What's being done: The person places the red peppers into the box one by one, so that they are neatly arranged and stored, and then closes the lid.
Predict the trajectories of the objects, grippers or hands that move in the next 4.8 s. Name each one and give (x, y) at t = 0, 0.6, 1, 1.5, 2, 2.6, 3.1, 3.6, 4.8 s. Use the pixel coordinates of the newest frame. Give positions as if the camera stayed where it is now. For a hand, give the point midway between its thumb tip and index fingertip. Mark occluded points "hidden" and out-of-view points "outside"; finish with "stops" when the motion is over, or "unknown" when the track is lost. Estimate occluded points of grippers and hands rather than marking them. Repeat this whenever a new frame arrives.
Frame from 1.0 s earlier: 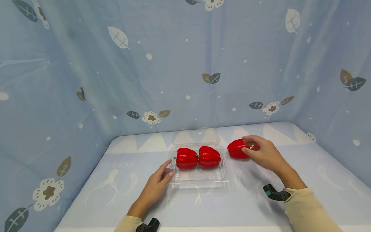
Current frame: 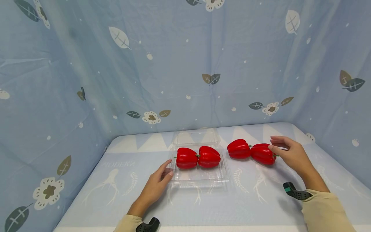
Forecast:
red bell pepper: (263, 154) (263, 154) (262, 154) (266, 153) (271, 147) (264, 143) (253, 141) (240, 142) (226, 144)
right hand: (269, 141) (268, 147) (266, 151) (269, 151) (274, 143) (268, 137) (256, 135) (243, 136) (226, 136)

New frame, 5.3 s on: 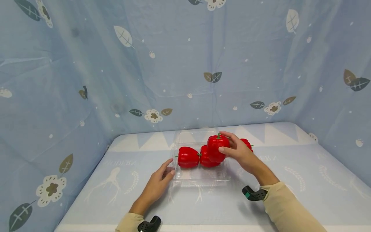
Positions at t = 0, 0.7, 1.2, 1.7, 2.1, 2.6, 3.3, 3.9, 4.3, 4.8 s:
red bell pepper: (218, 148) (209, 151) (200, 156) (194, 162) (190, 166) (188, 167) (187, 168) stops
right hand: (218, 140) (208, 145) (198, 150) (190, 157) (187, 163) (184, 166) (184, 166) (183, 169) stops

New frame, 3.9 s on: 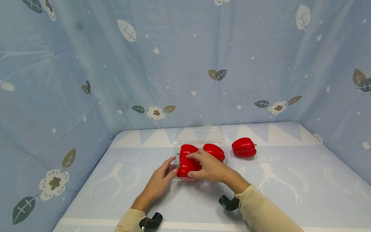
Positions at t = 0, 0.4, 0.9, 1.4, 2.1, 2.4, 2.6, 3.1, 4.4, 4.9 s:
right hand: (186, 167) (185, 167) (185, 168) (190, 165) (222, 148) (237, 144) (247, 141) (259, 141) (249, 144) (249, 144)

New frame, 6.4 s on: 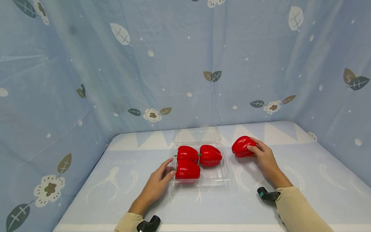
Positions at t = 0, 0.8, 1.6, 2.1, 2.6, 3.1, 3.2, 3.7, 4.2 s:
red bell pepper: (244, 147) (247, 146) (237, 148) (234, 147) (232, 147) (230, 148) (229, 148) (224, 151) (220, 155)
right hand: (248, 141) (252, 139) (240, 139) (238, 140) (235, 140) (233, 141) (231, 142) (226, 145) (220, 151)

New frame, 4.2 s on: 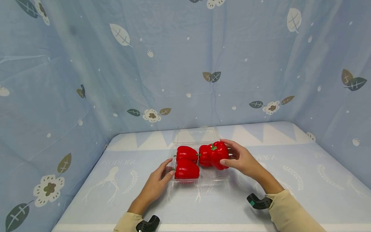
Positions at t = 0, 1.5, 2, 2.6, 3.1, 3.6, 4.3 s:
red bell pepper: (219, 155) (212, 162) (212, 164) (212, 166) stops
right hand: (219, 151) (211, 159) (208, 161) (207, 164) (207, 164) (209, 163) (210, 166)

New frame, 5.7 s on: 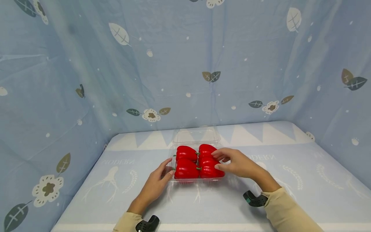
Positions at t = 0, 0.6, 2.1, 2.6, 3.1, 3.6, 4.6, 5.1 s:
clear plastic box lid: (196, 135) (196, 135) (196, 135) (196, 135) (196, 129) (195, 123) (196, 122) (197, 125)
right hand: (212, 161) (219, 149) (220, 137) (217, 137) (217, 136) (218, 134) (217, 130) (221, 128)

